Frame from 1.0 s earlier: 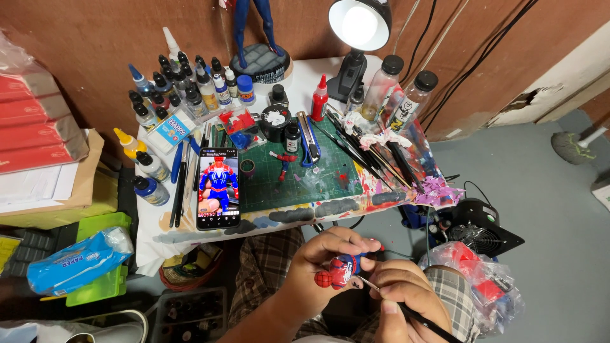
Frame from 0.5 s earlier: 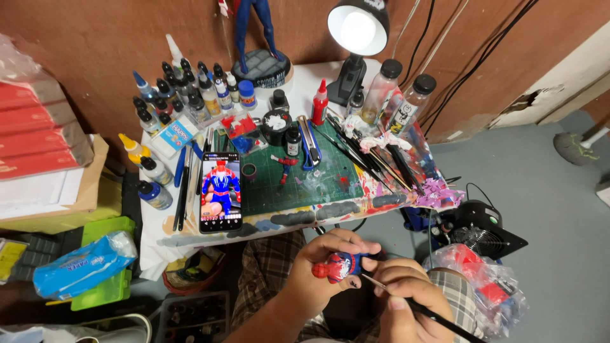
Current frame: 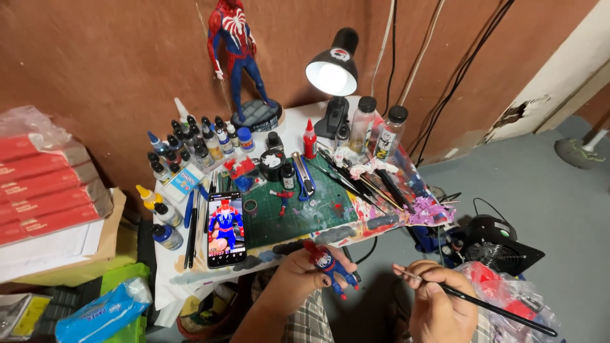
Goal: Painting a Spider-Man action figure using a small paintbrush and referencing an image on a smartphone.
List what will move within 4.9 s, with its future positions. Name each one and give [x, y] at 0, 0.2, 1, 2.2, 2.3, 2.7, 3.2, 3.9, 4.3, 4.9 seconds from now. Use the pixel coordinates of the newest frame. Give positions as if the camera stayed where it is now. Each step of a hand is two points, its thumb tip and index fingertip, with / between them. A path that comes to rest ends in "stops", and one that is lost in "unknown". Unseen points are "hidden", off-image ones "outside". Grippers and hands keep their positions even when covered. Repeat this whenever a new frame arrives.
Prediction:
small Spider-Man action figure: [330, 265] [337, 262] [351, 246] [343, 243] [342, 240] [338, 237] [332, 241] [358, 299] [348, 315] [340, 275]
thin black paintbrush: [472, 300] [480, 302] [465, 307] [461, 303] [461, 303] [463, 306] [466, 312] outside outside [460, 320]
left hand: [338, 278]/[347, 265] [340, 276]/[350, 258] [355, 256]/[367, 240] [344, 253]/[356, 237] [344, 250]/[354, 233] [342, 245]/[349, 229] [336, 250]/[342, 231] [374, 321]/[375, 294] [367, 341]/[369, 305] [347, 290]/[352, 268]
right hand: [429, 284]/[426, 279] [440, 286]/[439, 283] [437, 294]/[432, 295] [434, 293]/[429, 293] [434, 293]/[429, 293] [434, 297]/[431, 296] [434, 302]/[429, 302] outside outside [409, 297]/[406, 291]

